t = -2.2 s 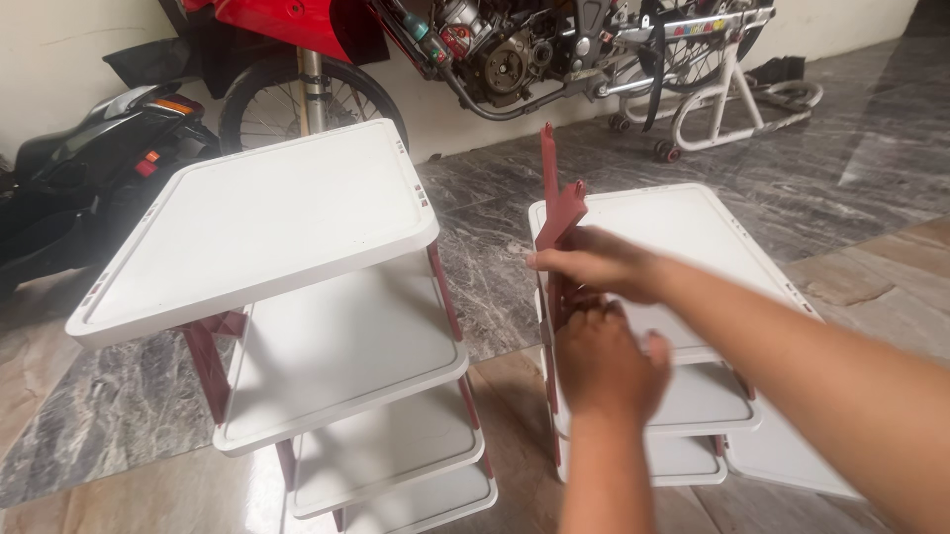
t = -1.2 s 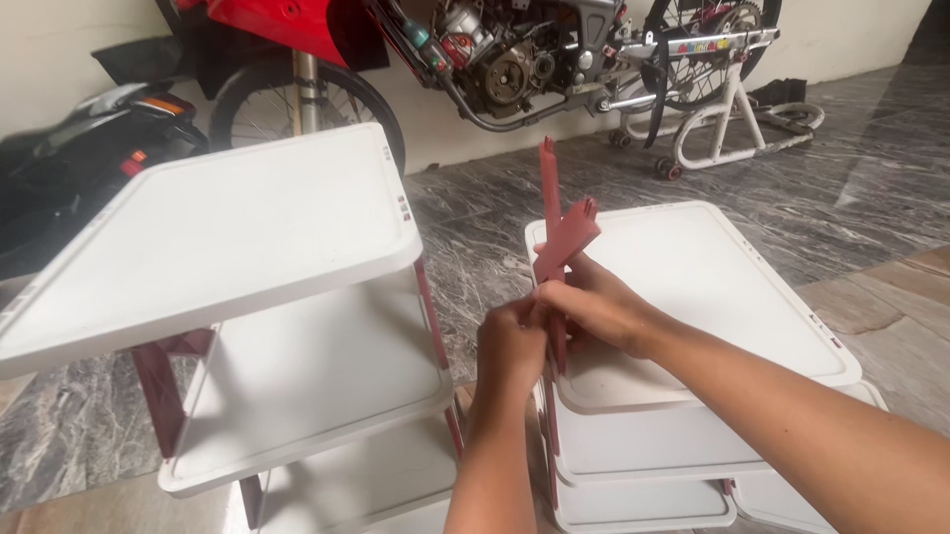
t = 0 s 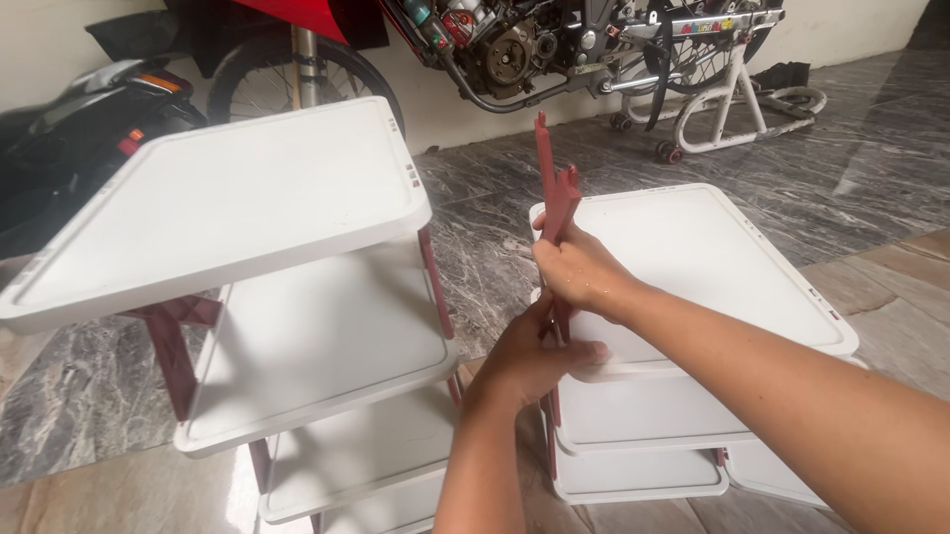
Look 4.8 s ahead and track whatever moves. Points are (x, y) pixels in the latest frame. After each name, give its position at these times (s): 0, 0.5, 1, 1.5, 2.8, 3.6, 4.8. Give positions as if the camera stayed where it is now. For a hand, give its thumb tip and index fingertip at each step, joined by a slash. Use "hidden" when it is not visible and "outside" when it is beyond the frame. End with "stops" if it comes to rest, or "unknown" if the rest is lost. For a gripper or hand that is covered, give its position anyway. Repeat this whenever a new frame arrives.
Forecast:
maroon X-shaped plastic brace: (555, 231) (557, 229) (568, 230) (562, 225) (546, 234) (528, 239) (487, 201)
left hand: (601, 356)/(570, 305) (601, 354)/(557, 291) (612, 345)/(569, 284) (616, 364)/(573, 332) (558, 273)/(522, 251) (537, 256)/(531, 267) (552, 239)/(549, 246)
right hand: (545, 248)/(538, 228) (551, 240)/(547, 221) (556, 237)/(550, 219) (553, 229)/(545, 225) (553, 288)/(543, 290) (544, 290)/(537, 271) (584, 281)/(571, 258)

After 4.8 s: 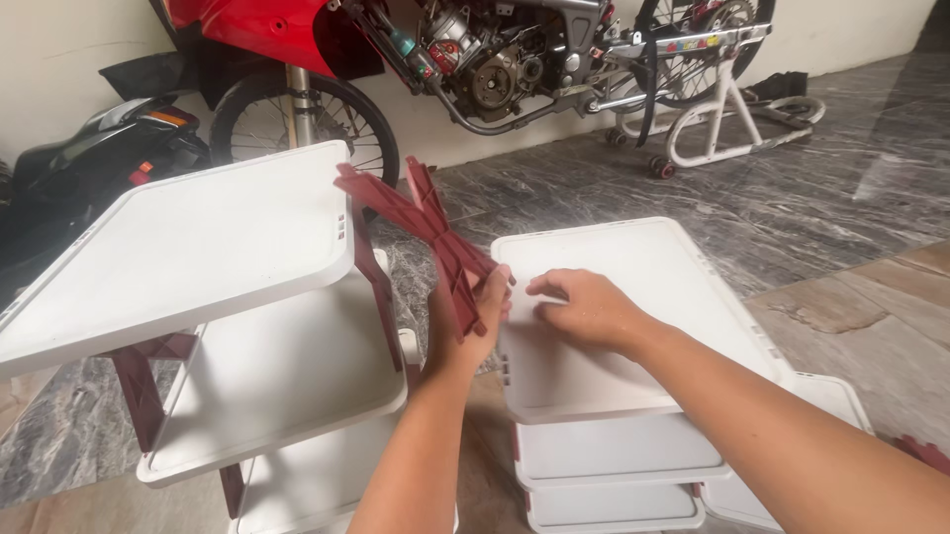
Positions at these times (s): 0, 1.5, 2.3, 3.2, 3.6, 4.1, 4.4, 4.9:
maroon X-shaped plastic brace: (441, 237) (722, 235) (864, 268) outside outside outside outside outside
left hand: (505, 272)/(503, 278) (659, 360)/(639, 308) (794, 398)/(800, 343) (939, 528)/(934, 474) outside/(943, 478) (920, 498)/(935, 446) (909, 503)/(918, 452) (858, 454)/(862, 394)
right hand: (541, 311)/(531, 288) (751, 306)/(738, 262) (911, 339)/(866, 295) outside outside outside outside outside/(943, 334)

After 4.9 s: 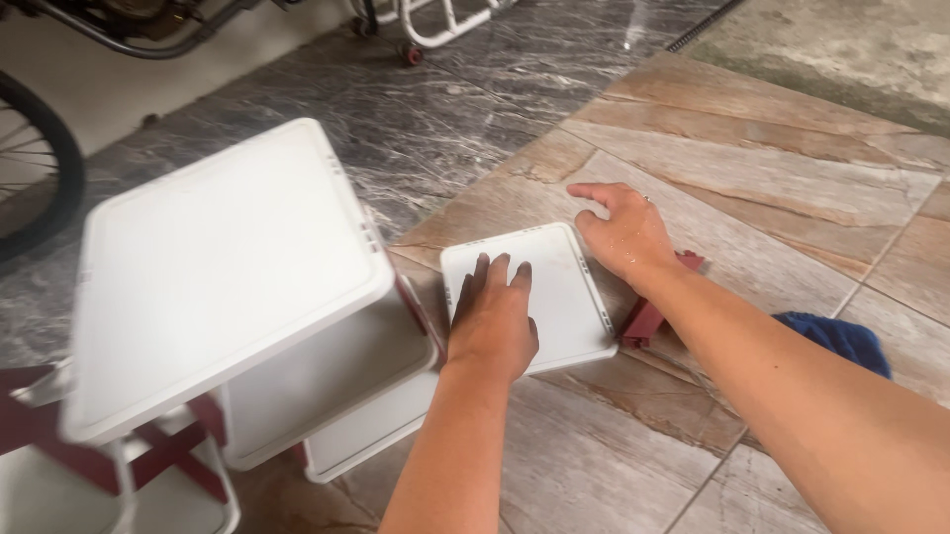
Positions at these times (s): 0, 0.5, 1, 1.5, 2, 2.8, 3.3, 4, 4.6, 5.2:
white plastic shelf tray: (223, 274) (223, 274) (255, 267) (220, 280) (210, 275) (213, 272) (211, 278) (230, 281) (238, 315) (241, 309)
maroon X-shaped plastic brace: (416, 304) (405, 316) (393, 328) hidden hidden hidden hidden (372, 355) (362, 378) (365, 369)
white and maroon tiered rack: (327, 378) (327, 378) (297, 394) (272, 413) (265, 410) (260, 410) (244, 426) (251, 427) (359, 455) (373, 456)
left hand: (522, 323)/(521, 266) (414, 383)/(412, 335) (362, 373)/(336, 336) (298, 309)/(316, 305) (301, 302)/(309, 296) (296, 299)/(305, 294) (329, 337)/(301, 316) (338, 317)/(306, 255) (365, 296)/(303, 221) (376, 247)/(320, 238)
right hand: (586, 219)/(573, 190) (439, 255)/(419, 218) (380, 302)/(366, 248) (341, 336)/(334, 288) (344, 329)/(314, 291) (343, 327)/(321, 286) (363, 319)/(340, 290) (338, 329)/(324, 263) (365, 348)/(337, 355) (332, 325)/(347, 283)

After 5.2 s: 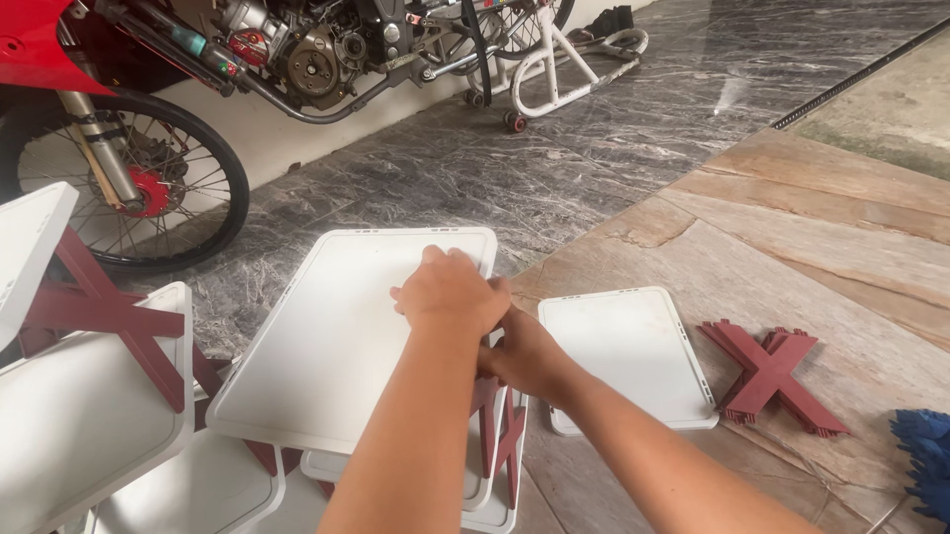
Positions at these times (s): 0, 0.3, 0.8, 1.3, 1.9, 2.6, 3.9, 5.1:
white plastic shelf tray: (368, 329) (367, 334) (359, 326) (358, 346) (365, 307) (380, 301) (343, 291) (361, 286)
maroon X-shaped plastic brace: (485, 393) (483, 396) (479, 401) (471, 403) (431, 418) stops
white and maroon tiered rack: (472, 478) (493, 486) (475, 472) (437, 492) (389, 445) (410, 430) stops
left hand: (501, 286)/(450, 274) (478, 292)/(471, 288) (468, 272)/(465, 274) (436, 258)/(413, 278) (274, 341)/(247, 359) (276, 361)/(282, 382) (299, 403)/(296, 380) (281, 363)/(294, 344)
right hand: (465, 350)/(472, 315) (446, 347)/(439, 301) (467, 338)/(486, 303) (477, 332)/(499, 303) (428, 315)/(443, 284) (400, 424)/(357, 315) (305, 337)/(255, 322) (482, 254)/(462, 229)

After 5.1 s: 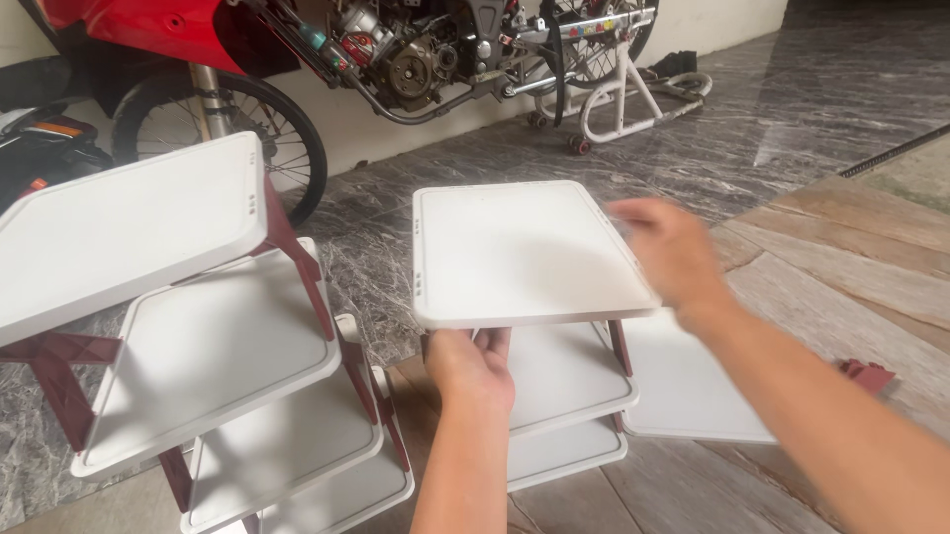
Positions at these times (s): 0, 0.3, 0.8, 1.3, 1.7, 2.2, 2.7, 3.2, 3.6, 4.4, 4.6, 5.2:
white plastic shelf tray: (522, 249) (521, 257) (521, 267) (512, 203) (553, 206) (686, 208) (767, 247) (739, 279) (720, 310) (677, 332) stops
maroon X-shaped plastic brace: (617, 341) (617, 341) (629, 344) (616, 310) (623, 283) stops
left hand: (450, 306)/(450, 295) (451, 320)/(457, 301) (568, 290)/(566, 286) (577, 243)/(572, 234) (615, 255)/(606, 245) (697, 263)/(692, 267) (714, 300)/(691, 306) (672, 326)/(645, 335) (650, 375)/(641, 378) (649, 397)/(612, 370) (664, 410)/(635, 384) (699, 390)/(667, 362)
right hand: (638, 233)/(615, 210) (640, 308)/(618, 278) (610, 309)/(606, 270) (607, 311)/(608, 301) (685, 225)/(662, 215) (770, 228)/(746, 208) (842, 269)/(821, 259) (808, 292)/(802, 289) (787, 314)/(785, 309) (713, 366)/(721, 329) (713, 378)/(709, 342) (714, 362)/(705, 322)

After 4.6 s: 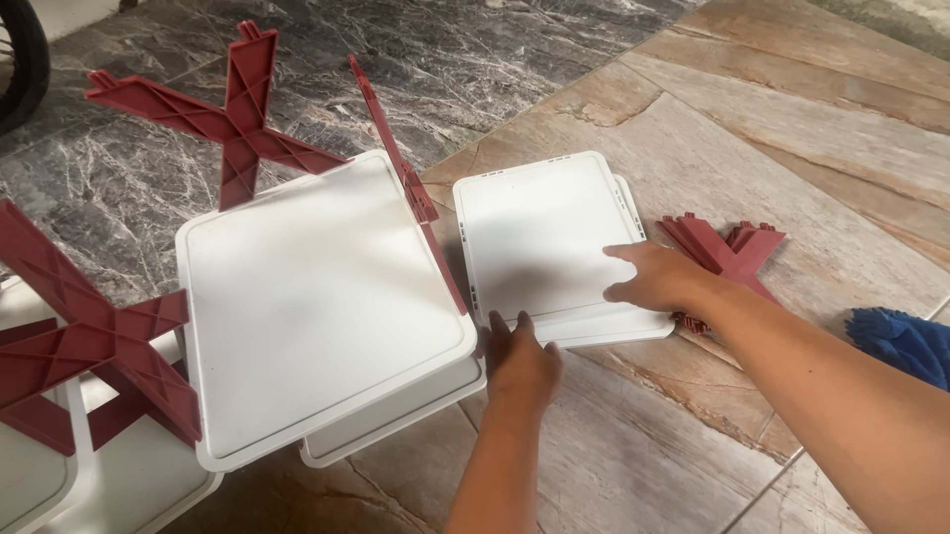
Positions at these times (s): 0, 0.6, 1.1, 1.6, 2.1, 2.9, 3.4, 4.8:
maroon X-shaped plastic brace: (416, 200) (416, 200) (416, 200) (409, 235) (420, 244) (418, 220) (419, 227) (583, 199)
left hand: (549, 346)/(518, 315) (581, 334)/(545, 296) (477, 322)/(478, 305) (445, 358)/(420, 312) (433, 351)/(422, 339) (472, 387)/(441, 318) (475, 383)/(438, 317) (474, 362)/(453, 317)
right hand: (610, 297)/(608, 248) (603, 289)/(596, 230) (553, 292)/(545, 230) (432, 331)/(446, 247) (459, 311)/(474, 303) (450, 282)/(464, 299) (433, 252)/(446, 246) (597, 223)/(594, 225)

